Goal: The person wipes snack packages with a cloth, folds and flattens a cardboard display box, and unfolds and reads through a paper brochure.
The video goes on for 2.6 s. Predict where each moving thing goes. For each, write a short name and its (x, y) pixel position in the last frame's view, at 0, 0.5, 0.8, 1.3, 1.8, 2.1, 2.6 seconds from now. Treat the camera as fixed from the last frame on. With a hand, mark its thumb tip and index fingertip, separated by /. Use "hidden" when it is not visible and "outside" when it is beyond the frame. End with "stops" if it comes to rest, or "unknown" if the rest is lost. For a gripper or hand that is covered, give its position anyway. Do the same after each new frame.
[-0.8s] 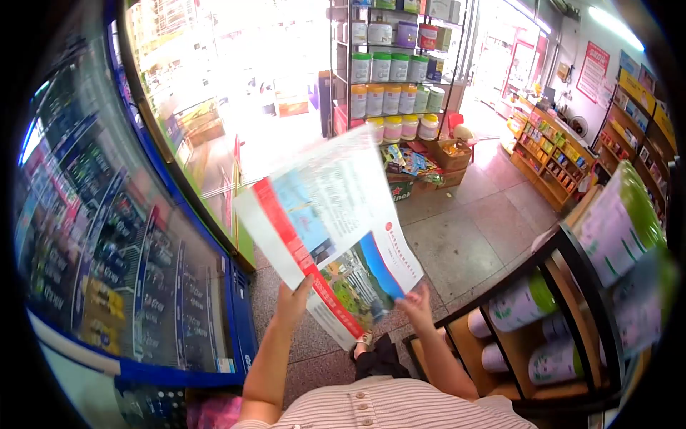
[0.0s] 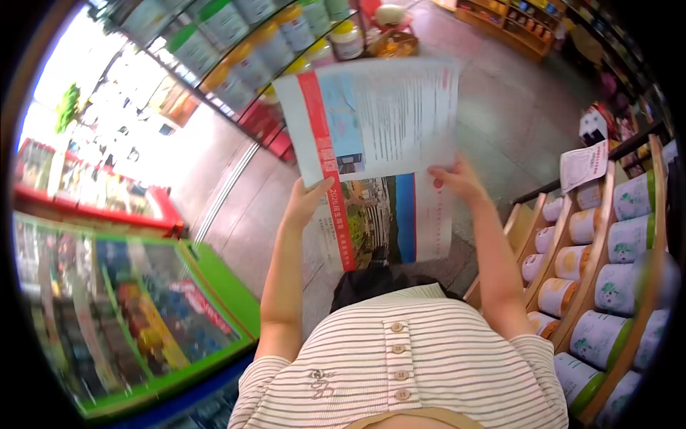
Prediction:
colorful paper brochure: (381, 172) (488, 77) (519, 48) (537, 20) (559, 15) (570, 16) (598, 35)
left hand: (333, 181)/(335, 176) (456, 68)/(455, 69) (494, 35)/(491, 37) (524, 13)/(522, 15) (560, 18)/(560, 21) (568, 16)/(569, 20) (588, 27)/(588, 29)
right hand: (429, 173)/(429, 158) (518, 93)/(518, 89) (543, 64)/(542, 63) (548, 33)/(550, 31) (562, 21)/(560, 12) (575, 24)/(574, 15) (605, 43)/(606, 45)

